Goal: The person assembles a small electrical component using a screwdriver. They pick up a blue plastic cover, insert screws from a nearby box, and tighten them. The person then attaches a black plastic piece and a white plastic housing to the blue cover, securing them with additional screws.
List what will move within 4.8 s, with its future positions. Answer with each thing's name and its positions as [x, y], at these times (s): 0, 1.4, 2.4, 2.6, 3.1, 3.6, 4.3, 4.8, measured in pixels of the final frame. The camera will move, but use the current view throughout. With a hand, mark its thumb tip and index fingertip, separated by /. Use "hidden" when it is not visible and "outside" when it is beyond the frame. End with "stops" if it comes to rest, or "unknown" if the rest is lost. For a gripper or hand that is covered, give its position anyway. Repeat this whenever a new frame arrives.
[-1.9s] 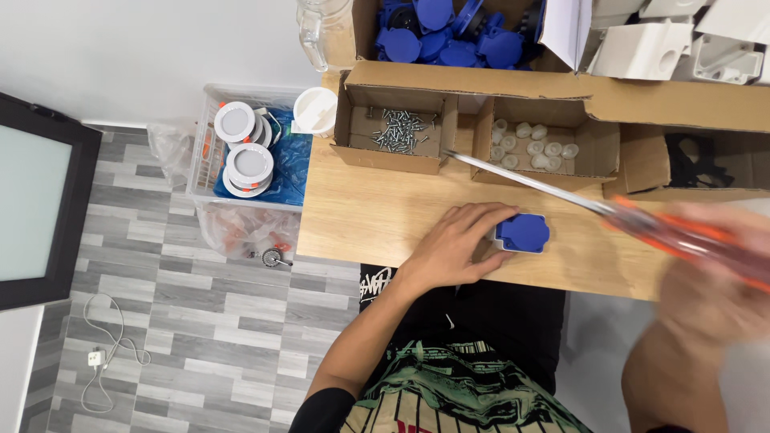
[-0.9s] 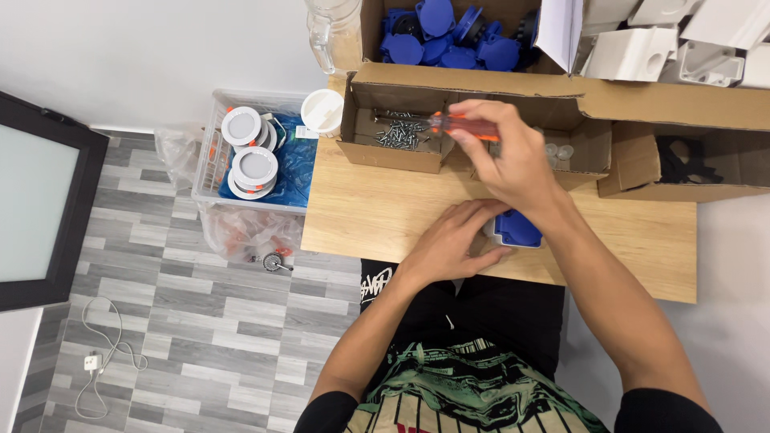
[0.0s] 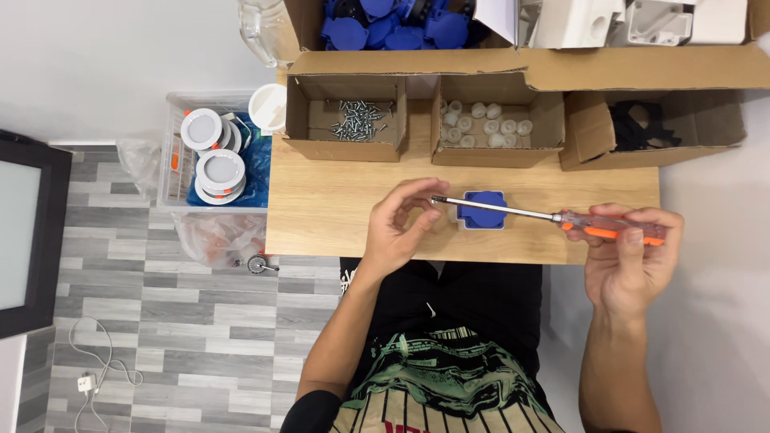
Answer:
orange-handled screwdriver: [562, 219] [562, 232] [550, 246] [574, 246] [650, 184] [593, 154] [581, 154] [586, 148]
small silver screw: [432, 200] [428, 218] [438, 242] [467, 260] [531, 210] [532, 187] [536, 191] [528, 194]
left hand: [438, 212]/[436, 181] [431, 225]/[437, 214] [441, 247]/[442, 246] [468, 268]/[467, 261] [511, 238]/[503, 185] stops
right hand: [632, 228]/[634, 221] [630, 255]/[645, 246] [618, 260]/[621, 269] [642, 258]/[695, 208] [728, 177]/[751, 119] [614, 137]/[672, 73] [607, 146]/[641, 61] [527, 160]/[605, 85]

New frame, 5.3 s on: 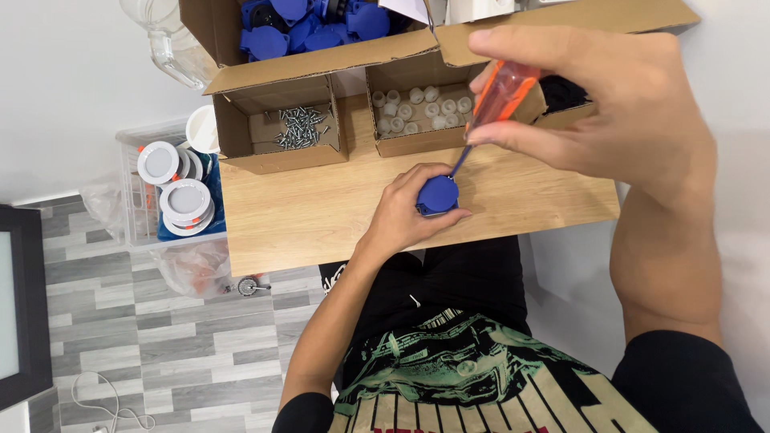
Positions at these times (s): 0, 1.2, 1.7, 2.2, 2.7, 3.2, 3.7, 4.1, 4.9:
orange-handled screwdriver: [480, 125] [481, 134] [472, 146] [476, 141] [470, 145] [463, 136] [470, 132] [469, 146] [468, 138]
right hand: [463, 127]/[478, 45] [447, 123]/[480, 71] [495, 142]/[464, 82] [440, 136]/[456, 83] [464, 153]/[463, 90] [432, 126]/[458, 66] [446, 148]/[472, 50] [421, 164]/[452, 93] [426, 128]/[455, 70]

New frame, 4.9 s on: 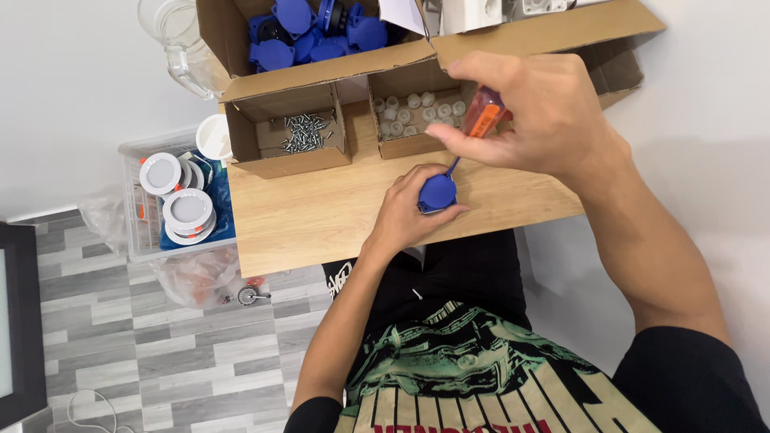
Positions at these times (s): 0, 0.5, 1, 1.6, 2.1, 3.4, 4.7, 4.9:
orange-handled screwdriver: [470, 133] [476, 135] [475, 141] [487, 144] [473, 132] [471, 138] [297, 113] [301, 113]
small silver screw: [448, 176] [449, 171] [456, 179] [463, 172] [456, 164] [442, 167] hidden hidden
right hand: [432, 126]/[457, 73] [499, 133]/[464, 69] [463, 142]/[463, 76] [506, 141]/[463, 99] [463, 147]/[460, 75] [478, 156]/[488, 80] [312, 121]/[306, 112] [319, 120]/[314, 111]

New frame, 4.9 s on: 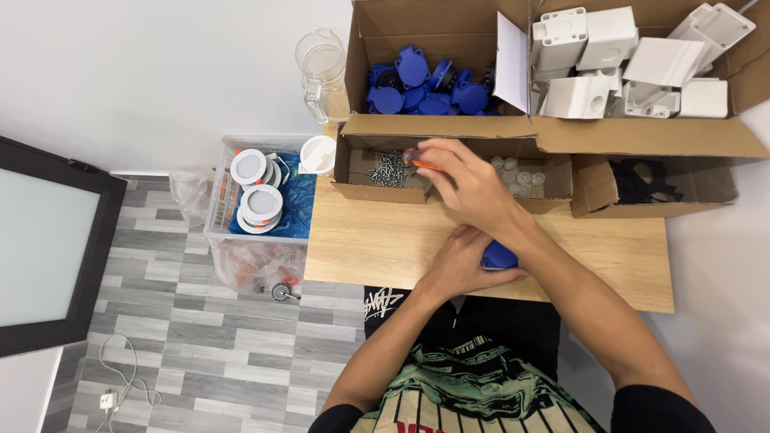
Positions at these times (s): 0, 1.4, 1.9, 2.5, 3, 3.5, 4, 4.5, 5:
orange-handled screwdriver: [410, 158] [574, 261] [577, 266] [577, 272] [578, 272] [660, 295] [621, 250] [590, 240] [576, 241]
socket with blue cover and white housing: [499, 255] [501, 250] [501, 250] [501, 250] [501, 250] [502, 251] [500, 266] stops
small silver screw: hidden [453, 234] [455, 239] [456, 243] [459, 248] [514, 294] [543, 252] [538, 243] [538, 246]
left hand: [521, 271]/[510, 230] [462, 240]/[460, 226] [457, 244]/[450, 237] [456, 249]/[454, 242] [460, 253]/[458, 250] [482, 255]/[499, 245] [516, 280]/[517, 245] [525, 295]/[511, 242] [511, 292]/[517, 244]
right hand: [423, 167]/[421, 159] [621, 278]/[642, 269] [625, 283]/[648, 275] [622, 292]/[650, 284] [618, 291]/[645, 288] [746, 304]/[740, 277] [655, 260]/[731, 222] [611, 251]/[662, 208] [557, 253]/[625, 202]

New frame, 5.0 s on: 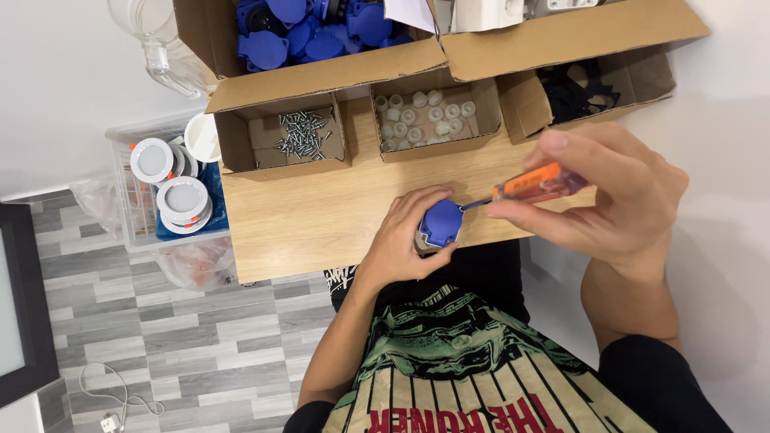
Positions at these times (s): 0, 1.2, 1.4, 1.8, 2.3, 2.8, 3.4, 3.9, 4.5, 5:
right hand: [487, 208]/[549, 138] [490, 203]/[510, 129] [533, 195]/[520, 132] [472, 174]/[509, 121] [523, 190]/[509, 131] [459, 193]/[502, 130] [485, 201]/[512, 138] [526, 202]/[515, 145] [481, 193]/[525, 138] [545, 213]/[518, 185]

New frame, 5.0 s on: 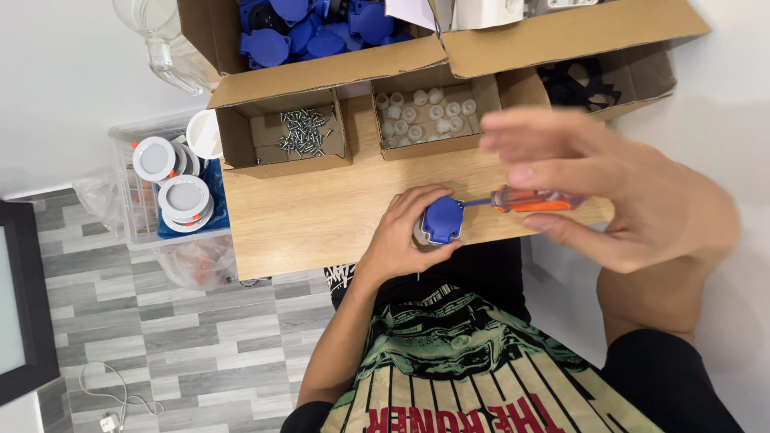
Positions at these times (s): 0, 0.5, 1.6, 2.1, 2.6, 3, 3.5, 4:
orange-handled screwdriver: [502, 200] [496, 199] [495, 203] [498, 204] [491, 193] [490, 194] [497, 198] [476, 191]
small silver screw: [461, 203] [460, 204] [461, 204] [462, 205] [461, 204] [462, 205] [462, 204] [441, 200]
left hand: [460, 247]/[451, 193] [460, 247]/[450, 193] [460, 247]/[450, 193] [460, 247]/[450, 193] [460, 247]/[449, 192] [460, 246]/[450, 191] [463, 251]/[449, 194] [468, 246]/[433, 196]
right hand: [542, 211]/[515, 183] [482, 208]/[520, 159] [463, 214]/[492, 155] [543, 220]/[503, 167] [478, 188]/[499, 148] [475, 214]/[498, 150] [528, 205]/[513, 182] [491, 196]/[517, 141]

